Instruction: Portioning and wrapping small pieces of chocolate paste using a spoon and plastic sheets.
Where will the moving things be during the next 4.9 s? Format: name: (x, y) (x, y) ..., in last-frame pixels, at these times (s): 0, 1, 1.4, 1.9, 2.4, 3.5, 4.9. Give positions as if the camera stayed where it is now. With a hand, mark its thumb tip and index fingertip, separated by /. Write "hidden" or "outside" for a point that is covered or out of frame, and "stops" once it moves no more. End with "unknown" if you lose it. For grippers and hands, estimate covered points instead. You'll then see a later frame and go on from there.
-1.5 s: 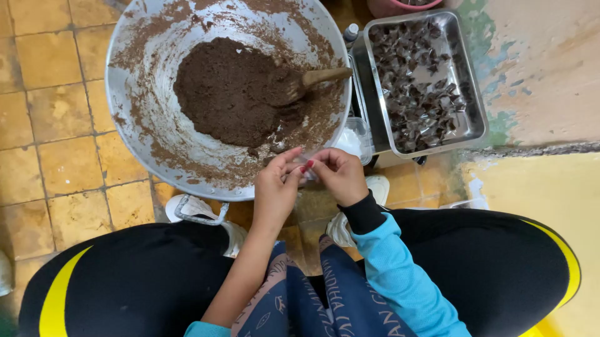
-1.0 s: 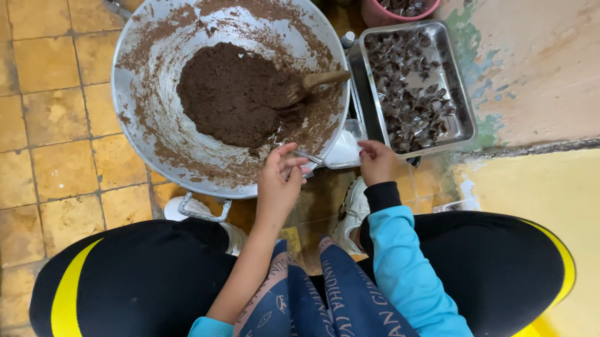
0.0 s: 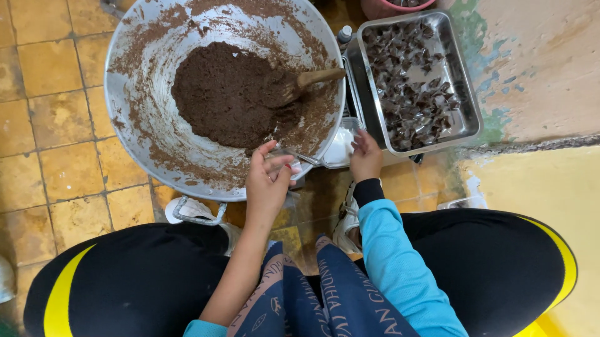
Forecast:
metal spoon: (298, 154) (293, 156) (278, 147) (260, 117) (248, 149) (234, 123) (247, 149)
clear plastic wrapping sheet: (292, 168) (240, 146) (211, 159) (202, 168) (199, 179) (238, 111) (220, 101)
left hand: (286, 169)/(274, 143) (247, 155)/(226, 137) (213, 166)/(193, 153) (205, 174)/(202, 162) (203, 182)/(195, 168) (225, 126)/(235, 110) (208, 111)/(214, 97)
right hand: (356, 147)/(360, 128) (305, 167)/(314, 156) (295, 150)/(299, 139) (300, 118)/(298, 118) (288, 133)/(286, 138) (273, 157)/(266, 152) (295, 154)/(287, 159)

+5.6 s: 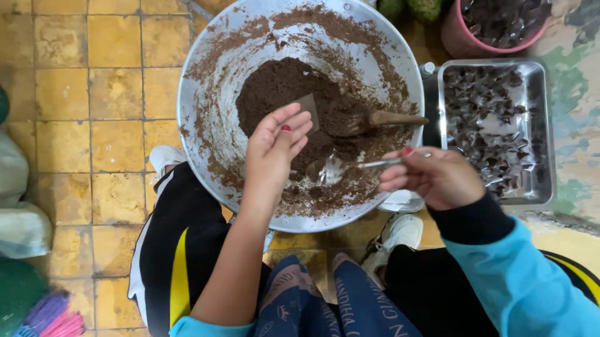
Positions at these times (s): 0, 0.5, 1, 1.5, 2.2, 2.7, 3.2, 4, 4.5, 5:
metal spoon: (361, 166) (367, 168) (339, 184) (336, 190) (371, 136) (373, 139) (352, 161) (342, 180) (411, 120) (365, 145)
clear plastic wrapping sheet: (303, 114) (310, 103) (320, 121) (325, 126) (336, 129) (336, 129) (324, 119) (324, 122) (322, 123) (332, 124)
small lump of chocolate paste: hidden hidden hidden hidden (331, 124) (330, 126) (317, 124) (316, 126) (316, 125) (325, 129)
left hand: (286, 130)/(296, 105) (289, 123)/(299, 98) (301, 134)/(311, 108) (304, 136)/(317, 110) (317, 139)/(328, 120) (317, 137)/(326, 117) (306, 131)/(313, 111) (305, 133)/(312, 110) (305, 132)/(312, 110) (313, 137)/(321, 114)
right hand: (404, 152)/(387, 155) (397, 168)/(383, 163) (353, 184)/(346, 183) (360, 179)/(348, 182) (419, 166)/(404, 149) (421, 182)/(406, 160) (369, 174)/(363, 168) (361, 168)/(349, 172) (459, 118)/(440, 118) (402, 186)/(388, 170)

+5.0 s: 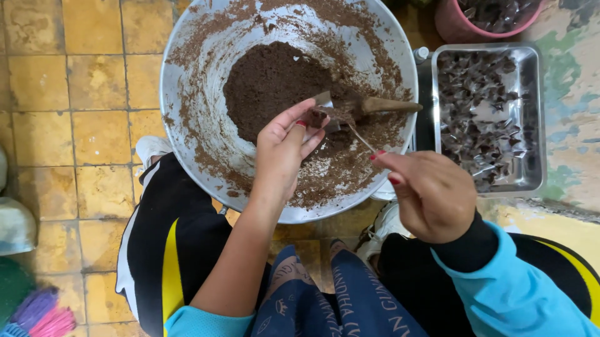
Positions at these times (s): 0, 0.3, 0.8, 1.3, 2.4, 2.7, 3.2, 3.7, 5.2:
metal spoon: (356, 134) (357, 130) (367, 133) (384, 111) (368, 171) stops
clear plastic wrapping sheet: (322, 112) (323, 112) (323, 110) (321, 113) (348, 143) (350, 153) (342, 152) (348, 149) (354, 143)
small lump of chocolate paste: (315, 118) (315, 117) (316, 118) (314, 118) (343, 146) (346, 152) (343, 154) (350, 153) (353, 146)
left hand: (303, 126)/(311, 102) (303, 125)/(312, 102) (303, 124)/(312, 102) (304, 127)/(312, 102) (330, 149)/(344, 131) (334, 151)/(350, 136) (333, 140)/(341, 133) (332, 148)/(341, 132) (343, 147)/(350, 133)
right hand: (395, 176)/(381, 159) (399, 174)/(383, 155) (418, 176)/(402, 155) (439, 142)/(425, 128) (377, 139)/(362, 138) (364, 147)/(361, 143) (353, 153)/(352, 151) (380, 161)/(359, 134) (357, 152)/(363, 144)

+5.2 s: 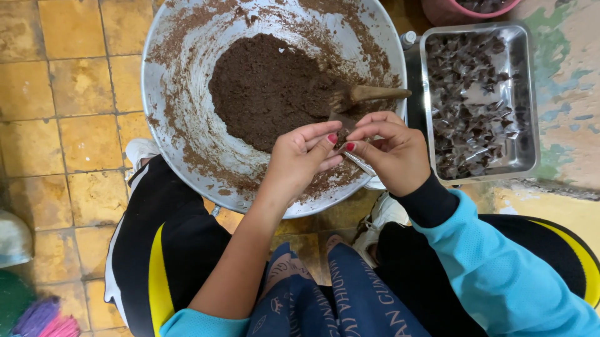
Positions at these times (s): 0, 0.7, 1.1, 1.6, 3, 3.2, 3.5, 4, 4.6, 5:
left hand: (332, 138)/(338, 124) (337, 134)/(345, 126) (350, 144)/(346, 126) (342, 138)/(345, 128) stops
right hand: (345, 143)/(351, 134) (342, 141)/(349, 134) (343, 140)/(351, 133) (347, 135)/(352, 120) (349, 134)/(357, 139) (348, 135)/(355, 138) (349, 135)/(355, 136) (347, 136)/(354, 132) (344, 139)/(349, 125) (343, 138)/(347, 130)

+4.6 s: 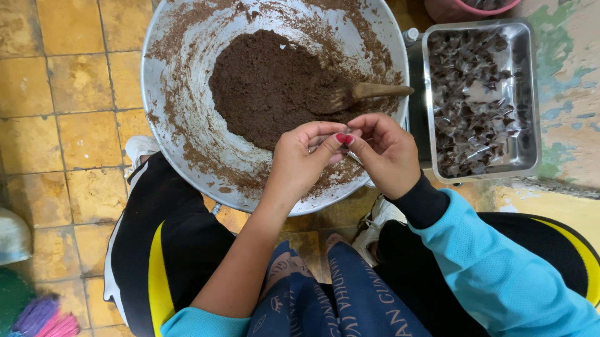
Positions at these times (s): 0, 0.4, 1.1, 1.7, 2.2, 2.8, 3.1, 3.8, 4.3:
right hand: (345, 136)/(350, 122) (344, 136)/(349, 127) (343, 136)/(345, 135) (342, 138)/(343, 136) stops

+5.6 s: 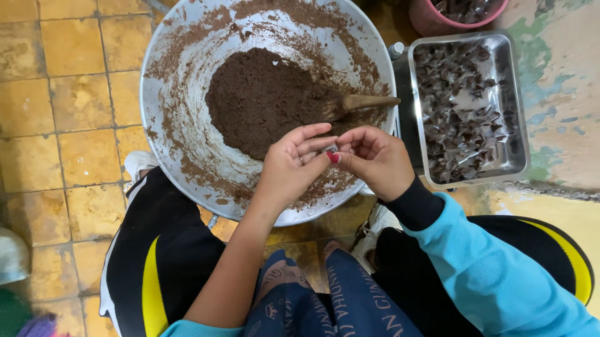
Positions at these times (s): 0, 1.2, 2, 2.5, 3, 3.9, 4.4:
clear plastic wrapping sheet: (331, 151) (328, 149) (315, 156) (328, 158) (348, 155) (344, 161) (345, 163)
small lump of chocolate paste: (331, 153) (327, 148) (317, 156) (331, 158) (351, 156) (345, 160) (346, 163)
left hand: (331, 159)/(327, 126) (335, 156)/(318, 121) (339, 163)/(322, 120) (348, 168)/(340, 123) (344, 169)/(335, 144) (336, 161)/(334, 154) (336, 162)/(335, 155)
right hand: (330, 158)/(339, 140) (339, 151)/(336, 144) (330, 157)/(326, 149) (343, 158)/(335, 151) (357, 146)/(351, 144) (351, 148)/(347, 149) (351, 152)/(346, 153)

